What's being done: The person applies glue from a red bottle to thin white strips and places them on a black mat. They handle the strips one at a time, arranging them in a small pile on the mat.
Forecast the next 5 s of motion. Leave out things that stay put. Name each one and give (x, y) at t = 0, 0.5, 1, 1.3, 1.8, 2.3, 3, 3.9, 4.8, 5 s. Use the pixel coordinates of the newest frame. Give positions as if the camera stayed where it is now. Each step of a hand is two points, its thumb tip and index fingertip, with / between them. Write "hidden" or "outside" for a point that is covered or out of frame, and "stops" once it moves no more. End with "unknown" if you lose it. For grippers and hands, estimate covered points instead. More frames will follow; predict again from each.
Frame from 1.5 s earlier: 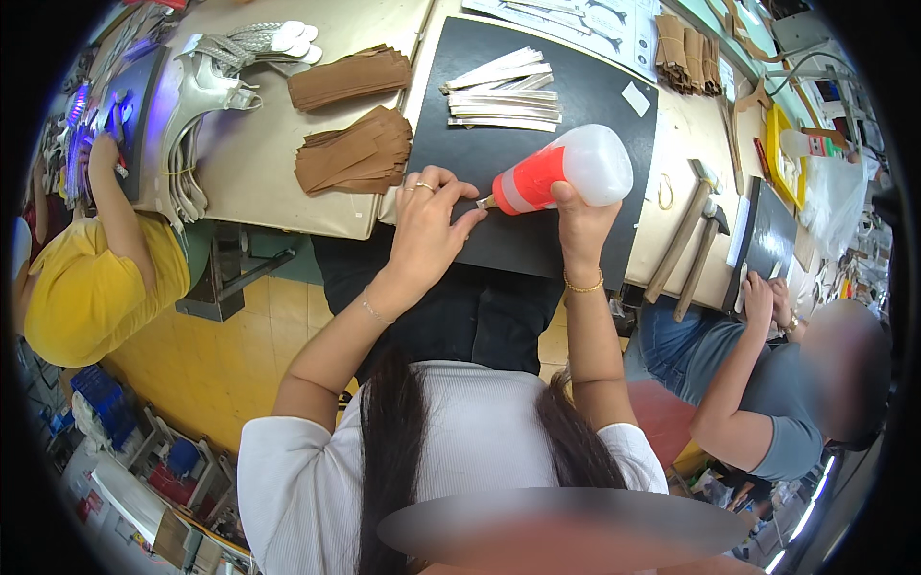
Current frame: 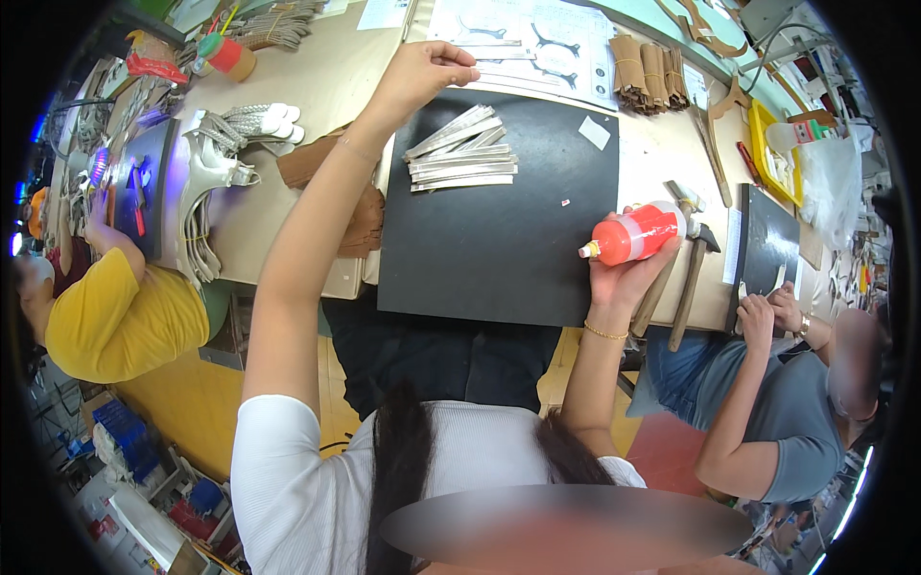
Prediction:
red glue bottle: (636, 233) (632, 232) (629, 235) (613, 226) (597, 215) (544, 217) (604, 214) (605, 234) (623, 249) (625, 246)
thin white strip: hidden (449, 131) (495, 226) (487, 236) (485, 238) (471, 245) (486, 218) hidden hidden hidden
thin white strip: hidden hidden hidden hidden hidden hidden hidden (454, 131) (484, 201) (498, 271)
left hand: (473, 78)/(469, 70) (419, 154)/(408, 143) (456, 232)/(452, 226) (448, 252)/(443, 241) (448, 258)/(443, 246) (447, 258)/(446, 247) (443, 231)/(442, 220) (419, 146)/(409, 141) (446, 230)/(443, 224) (460, 270)/(455, 267)
right hand: (682, 241)/(647, 210) (679, 240)/(645, 208) (675, 249)/(646, 213) (628, 238)/(639, 205) (596, 218)/(621, 195) (539, 224)/(563, 199) (647, 224)/(620, 187) (645, 244)/(623, 208) (667, 257)/(640, 222) (658, 261)/(646, 222)

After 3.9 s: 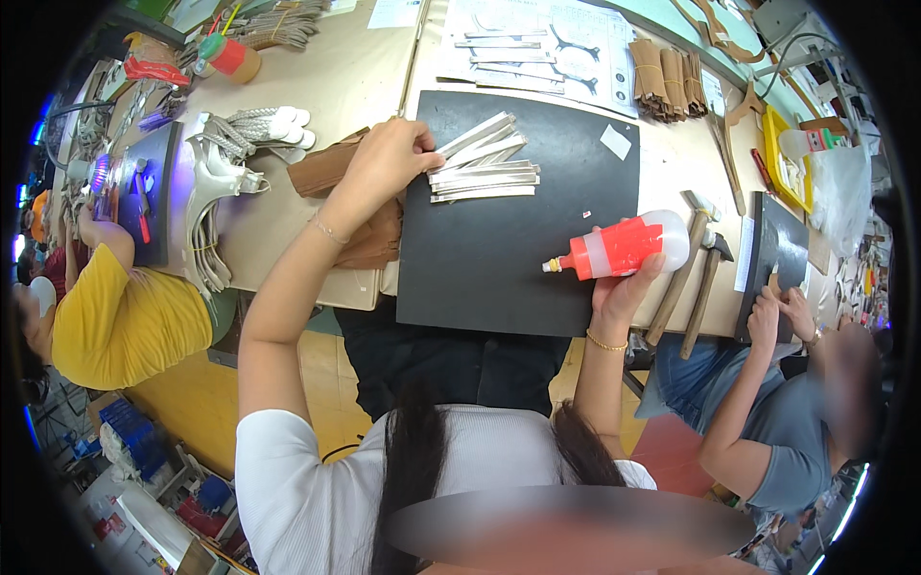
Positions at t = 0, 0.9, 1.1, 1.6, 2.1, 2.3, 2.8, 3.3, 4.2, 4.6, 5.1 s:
red glue bottle: (625, 246) (641, 261) (644, 260) (630, 278) (602, 277) (579, 276) (539, 271) (641, 264) stops
thin white strip: (472, 137) (506, 213) (518, 283) (508, 283) (504, 284) (494, 286) (465, 291) (521, 111) hidden hidden hidden
thin white strip: hidden (455, 134) (455, 134) (455, 134) (455, 134) (455, 134) (455, 134) (460, 129) (468, 122) (479, 107) (510, 271)
left hand: (437, 152)/(426, 147) (467, 242)/(463, 235) (480, 282)/(475, 278) (467, 295)/(465, 282) (467, 294)/(465, 282) (467, 295)/(462, 278) (469, 296)/(462, 275) (471, 123)/(468, 109) (447, 144)/(438, 133) (454, 158)/(446, 154) (470, 284)/(468, 274)
right hand: (664, 259)/(641, 219) (685, 273)/(658, 234) (678, 278)/(664, 234) (635, 294)/(657, 257) (598, 294)/(633, 253) (566, 293)/(607, 248) (545, 292)/(567, 236) (682, 282)/(662, 240) (668, 280)/(648, 235) (682, 280)/(658, 238) (654, 284)/(663, 241)

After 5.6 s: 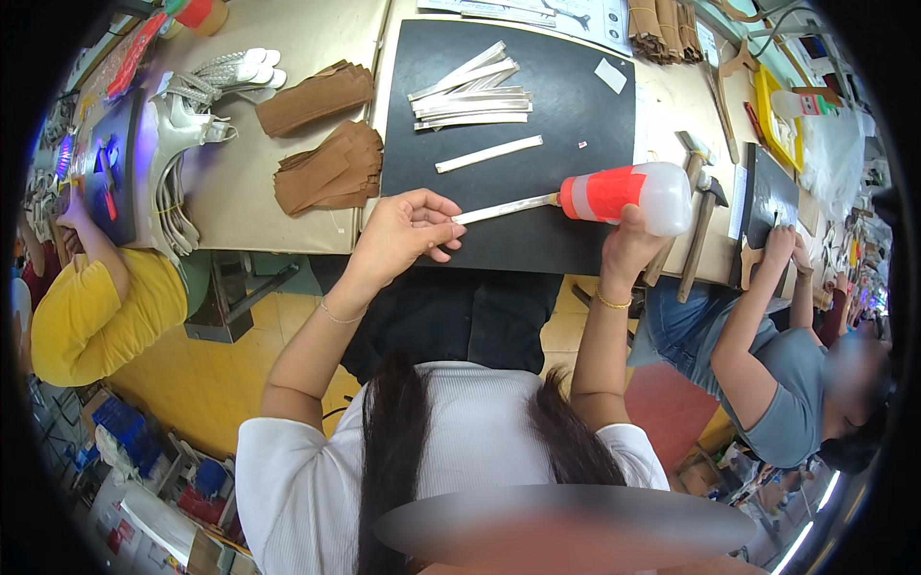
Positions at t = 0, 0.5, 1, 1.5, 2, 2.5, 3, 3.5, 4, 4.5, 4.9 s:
red glue bottle: (623, 197) (574, 197) (547, 187) (640, 196) (636, 195) (645, 190) (628, 166) (606, 149) (546, 160) (574, 155) (634, 192)
thin white strip: (489, 152) (489, 152) (489, 152) (489, 152) (489, 152) (493, 162) (483, 185) (484, 184) (462, 196) (467, 199) outside
thin white strip: (502, 208) (483, 216) (459, 225) outside hidden hidden hidden hidden hidden hidden hidden
left hand: (460, 226)/(456, 216) (461, 230)/(456, 216) (462, 229)/(451, 208) outside outside (447, 182)/(436, 168) (446, 215)/(442, 202) (437, 213)/(439, 198) (437, 212)/(433, 189) (440, 212)/(436, 190) outside
right hand: (625, 207)/(652, 173) (569, 214)/(597, 168) (577, 203)/(574, 155) (684, 210)/(658, 172) (681, 210)/(651, 170) (688, 208)/(663, 166) (646, 180)/(654, 145) (610, 152)/(620, 134) (550, 168)/(558, 144) (619, 164)/(591, 132) (678, 203)/(650, 167)

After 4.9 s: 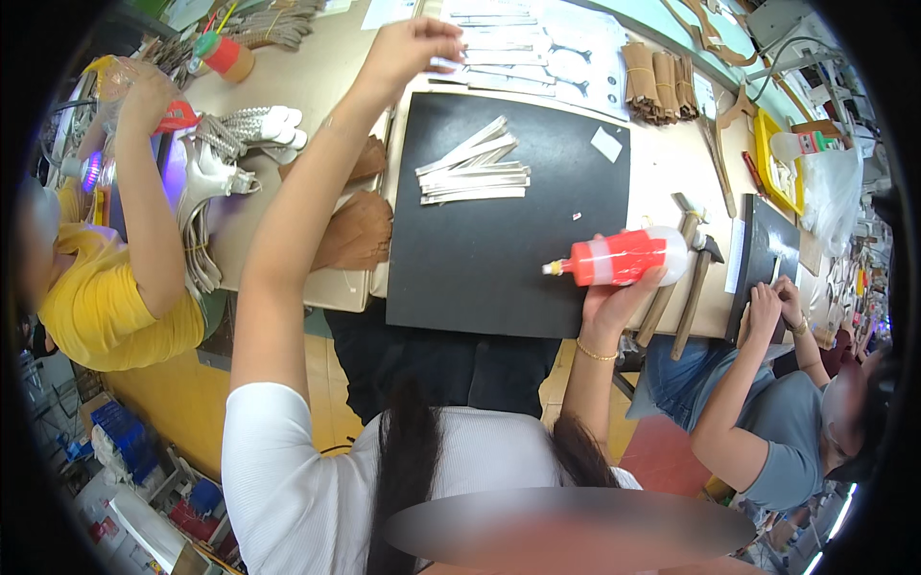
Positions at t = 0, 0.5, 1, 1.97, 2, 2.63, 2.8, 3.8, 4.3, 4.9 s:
red glue bottle: (626, 259) (614, 260) (619, 253) (610, 275) (610, 274) (556, 266) (538, 264) (649, 273) (631, 272) (631, 273)
thin white strip: (494, 50) (494, 4) hidden hidden hidden hidden hidden hidden hidden hidden
thin white strip: hidden hidden (470, 145) (491, 279) (491, 278) (474, 280) (461, 282) (536, 179) (587, 81) hidden
left hand: (456, 44)/(458, 34) (465, 17)/(459, 8) (436, 160)/(420, 160) (446, 291)/(447, 279) (446, 291)/(447, 278) (448, 290)/(445, 270) (448, 291)/(443, 267) (490, 178)/(488, 167) (562, 62)/(560, 57) (520, 45)/(513, 32)
right hand: (666, 269)/(643, 232) (651, 276)/(631, 232) (659, 267)/(636, 225) (614, 284)/(640, 248) (614, 283)/(641, 247) (557, 277)/(581, 240) (543, 279)/(562, 238) (689, 292)/(666, 253) (666, 291)/(647, 248) (661, 292)/(646, 249)

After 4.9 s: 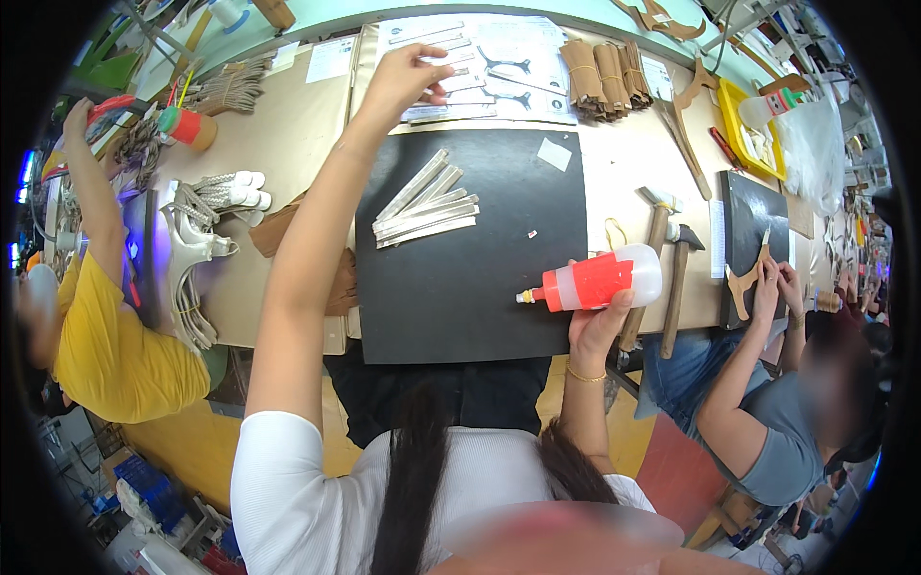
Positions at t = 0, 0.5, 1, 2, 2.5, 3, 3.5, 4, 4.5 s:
red glue bottle: (599, 280) (595, 278) (594, 290) (576, 276) (536, 278) (484, 278) (606, 259) (585, 274) (587, 274)
thin white strip: hidden (427, 220) (442, 220) (462, 294) (449, 299) (421, 307) (469, 254) (526, 69) hidden
left hand: (451, 71)/(445, 59) (401, 241)/(393, 218) (402, 241)/(398, 231) (422, 307)/(426, 295) (423, 311)/(426, 299) (424, 314)/(420, 290) (422, 268)/(422, 252) (499, 52)/(495, 45) (394, 202)/(380, 199)
right hand: (630, 296)/(614, 253) (632, 293)/(612, 246) (634, 304)/(613, 256) (568, 288)/(608, 250) (528, 293)/(563, 249) (475, 296)/(497, 251) (652, 269)/(626, 227) (618, 290)/(604, 244) (622, 288)/(604, 242)

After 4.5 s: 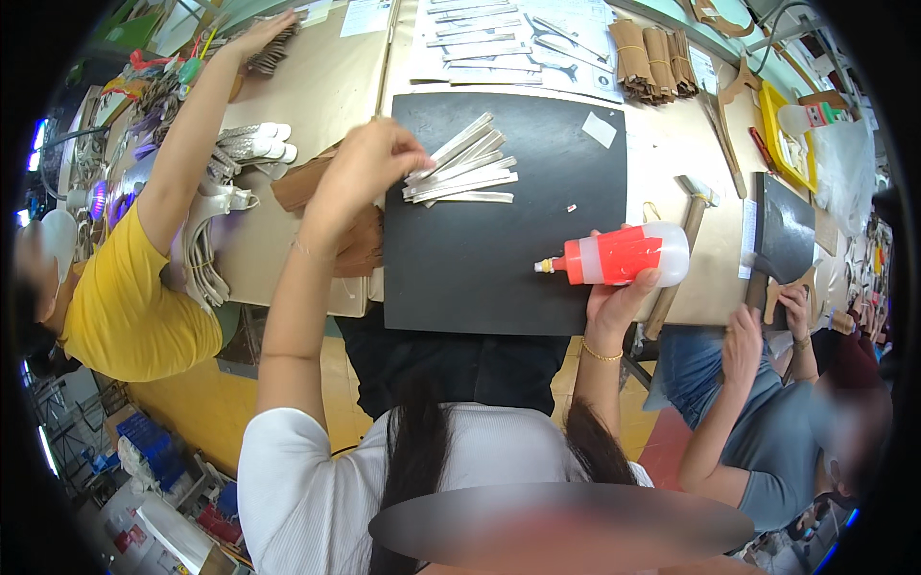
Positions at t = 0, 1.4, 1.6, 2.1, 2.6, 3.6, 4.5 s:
red glue bottle: (623, 256) (621, 237) (613, 229) (585, 224) (536, 230) (638, 252) (643, 253)
thin white strip: hidden (494, 244) (494, 244) (486, 247) (464, 258) (580, 83) hidden
thin white strip: (478, 196) (478, 196) (478, 196) (478, 196) (478, 196) (478, 196) (494, 212)
left hand: (430, 162)/(414, 158) (448, 261)/(450, 247) (450, 261)/(450, 248) (449, 263)/(453, 250) (452, 267)/(449, 243) (554, 67)/(549, 61) (435, 233)/(434, 220)
right hand: (659, 274)/(641, 226) (630, 247)/(642, 219) (616, 234)/(629, 213) (585, 230)/(601, 207) (533, 240)/(551, 208) (679, 271)/(659, 228) (686, 267)/(664, 228)

